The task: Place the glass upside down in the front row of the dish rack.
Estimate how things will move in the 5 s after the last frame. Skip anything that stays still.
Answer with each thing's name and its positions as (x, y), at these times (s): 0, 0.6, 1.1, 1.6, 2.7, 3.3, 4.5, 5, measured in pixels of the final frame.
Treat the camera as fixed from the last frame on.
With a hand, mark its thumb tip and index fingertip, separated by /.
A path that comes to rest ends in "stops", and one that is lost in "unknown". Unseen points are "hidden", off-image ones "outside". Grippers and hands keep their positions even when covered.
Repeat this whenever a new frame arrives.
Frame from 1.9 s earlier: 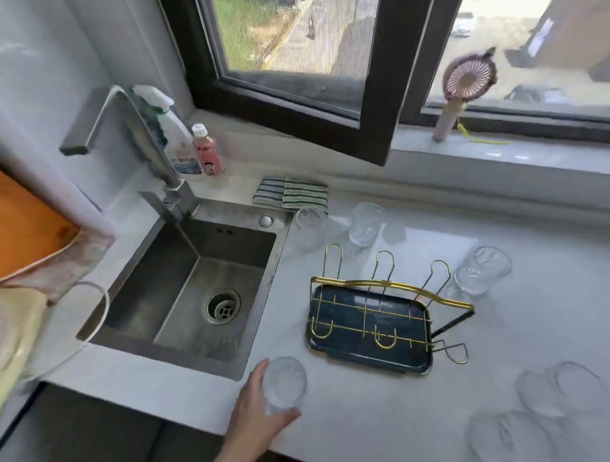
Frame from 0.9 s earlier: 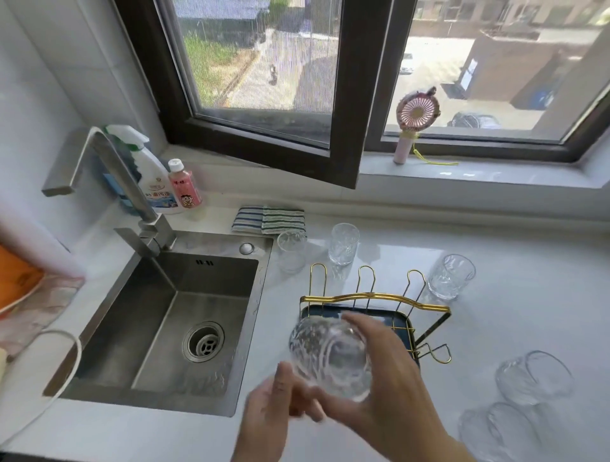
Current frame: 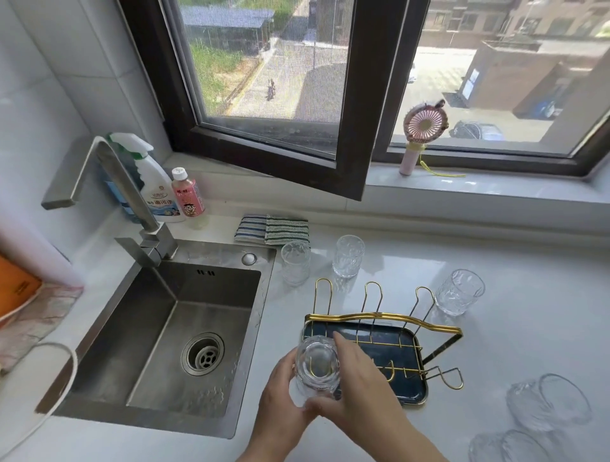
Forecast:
clear patterned drinking glass: (505, 449) (505, 449) (506, 452) (432, 386) (377, 376) stops
clear patterned drinking glass: (548, 403) (548, 403) (548, 403) (548, 403) (548, 403) (550, 413) (449, 384) (448, 380)
left hand: (337, 395)/(309, 348) (317, 396)/(297, 350) (322, 395)/(290, 346) (323, 391)/(291, 347) (324, 395)/(286, 349) (343, 421)/(319, 367) (347, 386)/(333, 336) (324, 349)/(307, 320)
right hand: (303, 390)/(330, 318) (518, 455)/(553, 449) outside/(513, 461) (427, 421)/(442, 348) (524, 429)/(582, 429) (527, 444)/(562, 406) (462, 392)/(473, 355) (456, 313)/(490, 303)

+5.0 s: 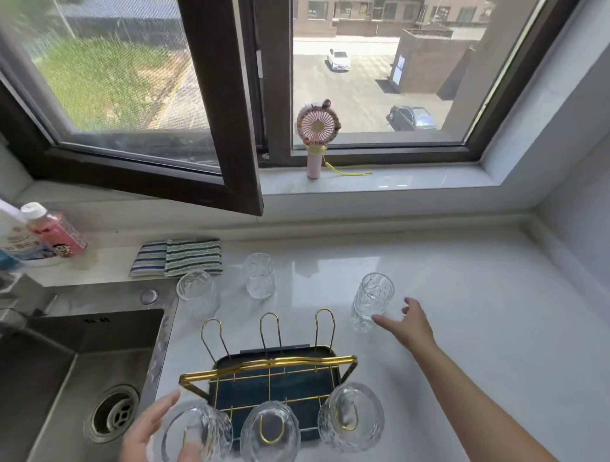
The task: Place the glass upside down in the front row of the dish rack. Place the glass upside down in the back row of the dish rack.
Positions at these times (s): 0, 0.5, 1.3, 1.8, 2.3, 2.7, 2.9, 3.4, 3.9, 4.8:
clear patterned drinking glass: (373, 296) (378, 295) (324, 328) (325, 326) (320, 325) stops
clear patterned drinking glass: (259, 275) (259, 275) (259, 275) (259, 275) (259, 275) (257, 281) (251, 266) (250, 279) (263, 323) (263, 325)
left hand: (204, 413)/(187, 379) (190, 458)/(180, 408) (182, 458)/(179, 419) (200, 423)/(195, 408) (188, 403)/(189, 380) (164, 377)/(179, 354) (197, 329)/(190, 307) (260, 295)/(241, 263) (271, 343)/(263, 291) (217, 304)/(194, 265)
right hand: (372, 319)/(404, 301) (361, 306)/(380, 295) (330, 344)/(319, 287) (338, 352)/(328, 287) (286, 291)/(288, 254) (256, 293)/(258, 260) (245, 276)/(261, 243) (287, 293)/(302, 271) (364, 368)/(361, 365) (357, 387)/(360, 383)

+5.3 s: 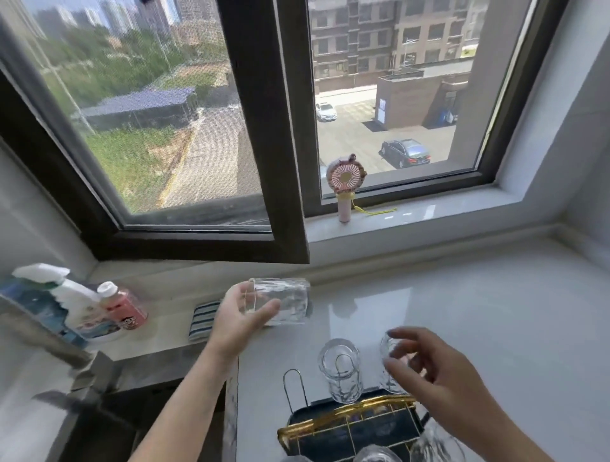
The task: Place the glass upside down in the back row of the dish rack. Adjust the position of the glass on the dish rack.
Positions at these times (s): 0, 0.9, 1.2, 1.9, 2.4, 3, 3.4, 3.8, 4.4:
clear patterned drinking glass: (295, 459) (295, 459) (295, 459) (295, 459) outside outside stops
clear patterned drinking glass: (277, 301) (272, 365) (285, 392) stops
left hand: (283, 305)/(260, 282) (295, 385)/(268, 344) (309, 420)/(287, 371) outside outside outside outside outside outside
right hand: (379, 368)/(385, 333) (333, 353)/(339, 321) (363, 393)/(384, 403) (409, 447)/(400, 428) outside/(333, 457) outside/(310, 459) outside/(312, 461) outside outside/(376, 422)

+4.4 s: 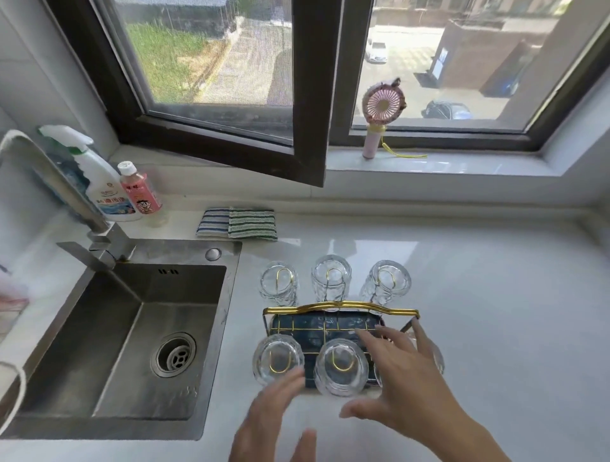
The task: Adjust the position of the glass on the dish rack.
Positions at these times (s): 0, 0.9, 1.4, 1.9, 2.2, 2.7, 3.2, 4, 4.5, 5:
clear patterned drinking glass: (424, 358) (424, 358) (424, 358) (425, 360) (418, 359) (413, 360) (410, 361) stops
left hand: (323, 425)/(306, 370) (355, 438)/(298, 365) (359, 427)/(294, 355) (441, 410)/(394, 340) (442, 423)/(381, 345) (452, 432)/(383, 349) (447, 430)/(382, 348) (397, 352)/(405, 323) (388, 300)/(375, 272) (384, 296)/(372, 273)
right hand: (336, 416)/(352, 325) (331, 399)/(338, 329) (409, 359)/(421, 308) (397, 391)/(412, 339) (393, 390)/(407, 337) (391, 391)/(405, 334) (393, 396)/(406, 332) (477, 310)/(463, 297) (383, 311)/(384, 262) (372, 306)/(379, 263)

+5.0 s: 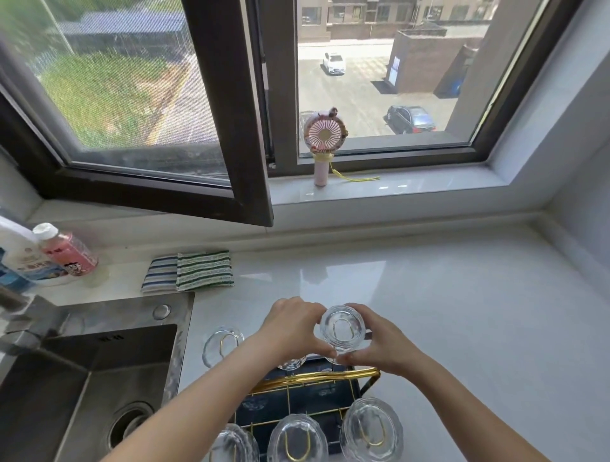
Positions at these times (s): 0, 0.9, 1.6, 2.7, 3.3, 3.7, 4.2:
clear patterned drinking glass: (342, 331) (340, 330) (344, 332) (304, 351) stops
clear patterned drinking glass: (292, 362) (292, 362) (292, 362) (281, 338) (285, 339) (280, 345) (280, 345)
left hand: (342, 349)/(330, 320) (340, 347)/(331, 319) (342, 349)/(332, 322) (286, 353)/(272, 330) (285, 354)/(276, 328) (247, 367)/(226, 297) (246, 374)/(232, 325)
right hand: (332, 362)/(335, 309) (332, 361)/(335, 305) (336, 362)/(337, 310) (287, 359)/(290, 305) (288, 360)/(290, 307) (283, 367)/(287, 295) (235, 367)/(237, 313)

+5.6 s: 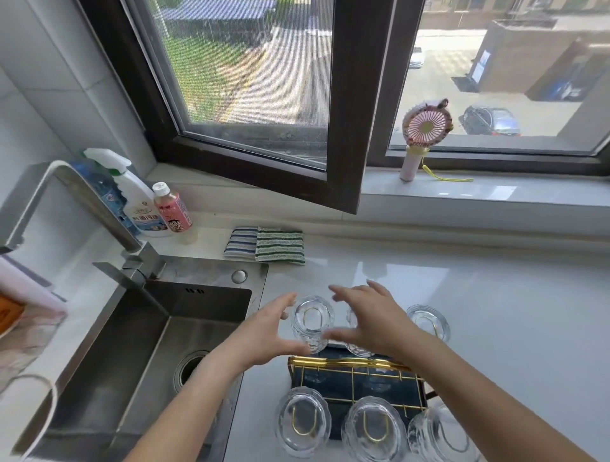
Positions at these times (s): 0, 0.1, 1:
left hand: (312, 349)/(298, 290) (299, 340)/(282, 295) outside/(299, 386)
right hand: (319, 330)/(326, 280) (338, 319)/(346, 275) outside/(377, 408)

